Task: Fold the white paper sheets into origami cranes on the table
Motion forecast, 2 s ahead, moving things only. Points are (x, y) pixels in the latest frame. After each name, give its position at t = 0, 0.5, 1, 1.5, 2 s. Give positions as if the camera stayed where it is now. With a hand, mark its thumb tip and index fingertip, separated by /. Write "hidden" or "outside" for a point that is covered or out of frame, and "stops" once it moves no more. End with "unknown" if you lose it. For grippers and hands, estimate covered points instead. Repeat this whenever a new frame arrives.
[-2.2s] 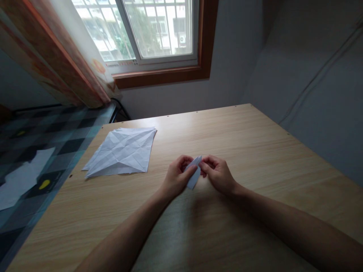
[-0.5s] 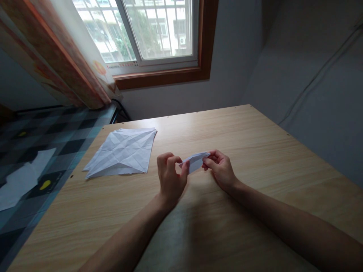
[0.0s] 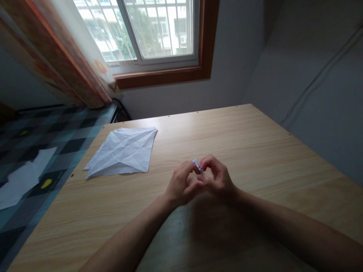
white origami crane: (197, 166) (197, 170) (197, 172) (200, 170) (201, 154)
left hand: (205, 182)/(201, 176) (197, 170)/(196, 181) (195, 170)/(192, 183) (197, 171)/(192, 178) (182, 154)/(179, 160)
right hand: (199, 177)/(203, 173) (198, 177)/(201, 170) (198, 176)/(200, 172) (203, 168)/(205, 172) (221, 147)/(223, 153)

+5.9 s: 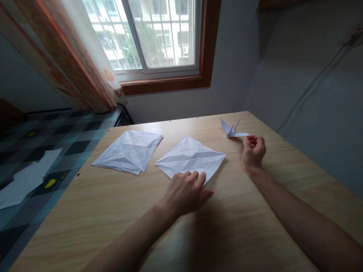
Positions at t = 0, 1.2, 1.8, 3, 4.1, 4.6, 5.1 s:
creased white paper sheet: (190, 159) (200, 167) (201, 171) (199, 163) (199, 160) (202, 159) (197, 161)
left hand: (207, 190)/(201, 182) (188, 175)/(182, 160) (190, 176)/(190, 160) (179, 161)/(169, 139) (191, 169)/(192, 155) (190, 170)/(189, 154) (188, 170)/(180, 153)
right hand: (246, 139)/(247, 139) (218, 163)/(221, 151) (232, 146)/(237, 146) (216, 169)/(211, 171) (217, 163)/(218, 144) (182, 165)/(186, 150) (205, 163)/(207, 149)

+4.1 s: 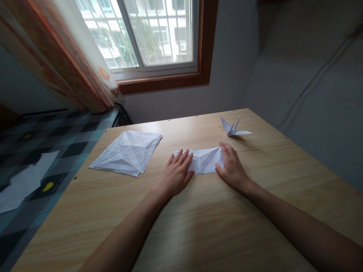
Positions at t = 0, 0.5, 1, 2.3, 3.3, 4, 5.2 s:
creased white paper sheet: (200, 161) (203, 159) (197, 161) (192, 163) (186, 161) (187, 162) (200, 166)
left hand: (191, 170)/(191, 155) (190, 170)/(189, 154) (189, 170)/(180, 153) (202, 185)/(204, 172) (190, 175)/(200, 165) (202, 184)/(200, 164) (191, 158)/(190, 175)
right hand: (218, 163)/(218, 143) (182, 165)/(185, 150) (206, 163)/(208, 148) (207, 183)/(207, 186) (211, 170)/(204, 168) (221, 177)/(217, 177) (213, 167)/(213, 152)

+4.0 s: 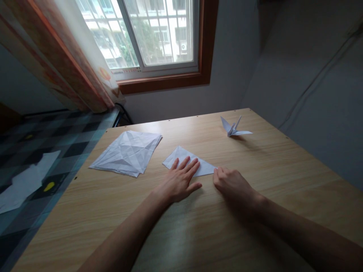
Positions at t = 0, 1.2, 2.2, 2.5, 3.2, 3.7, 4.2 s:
creased white paper sheet: (187, 162) (200, 166) (199, 172) (198, 171) (197, 167) stops
left hand: (201, 185)/(200, 164) (191, 159)/(190, 176) (195, 175)/(189, 157) (190, 170)/(185, 155) (193, 174)/(197, 172) (194, 175)/(201, 166) (200, 181)/(200, 163)
right hand: (221, 177)/(217, 178) (213, 167)/(213, 152) (215, 190)/(210, 185) (216, 181)/(211, 182) (215, 169)/(209, 170) (209, 169)/(204, 167) (220, 172)/(214, 172)

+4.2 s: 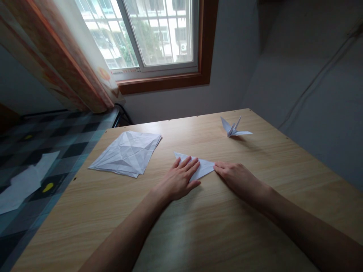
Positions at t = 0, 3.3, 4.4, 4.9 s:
left hand: (200, 182)/(201, 164) (207, 183)/(192, 149) (186, 171)/(190, 170) (192, 180)/(190, 175)
right hand: (221, 173)/(214, 173) (198, 166)/(197, 160) (202, 167)/(198, 163) (189, 187)/(190, 156)

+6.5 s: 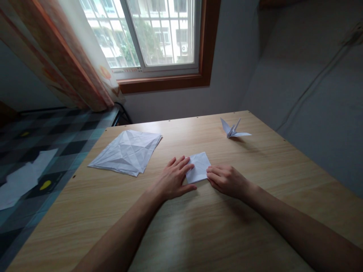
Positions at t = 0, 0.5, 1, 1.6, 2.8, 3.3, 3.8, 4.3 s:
creased white paper sheet: (197, 167) (197, 167) (197, 168) (197, 167) (200, 170) (202, 172) stops
left hand: (196, 189)/(194, 167) (196, 186)/(193, 176) (191, 169)/(188, 173) (194, 175)/(197, 175) (194, 179)/(196, 166) (196, 189)/(198, 168) (196, 189)/(200, 169) (199, 189)/(200, 169)
right hand: (210, 178)/(210, 183) (212, 175)/(210, 179) (207, 174)/(209, 177) (207, 177)/(200, 175) (201, 197)/(199, 203) (220, 170)/(208, 170) (214, 171)/(210, 173) (208, 167)/(207, 166)

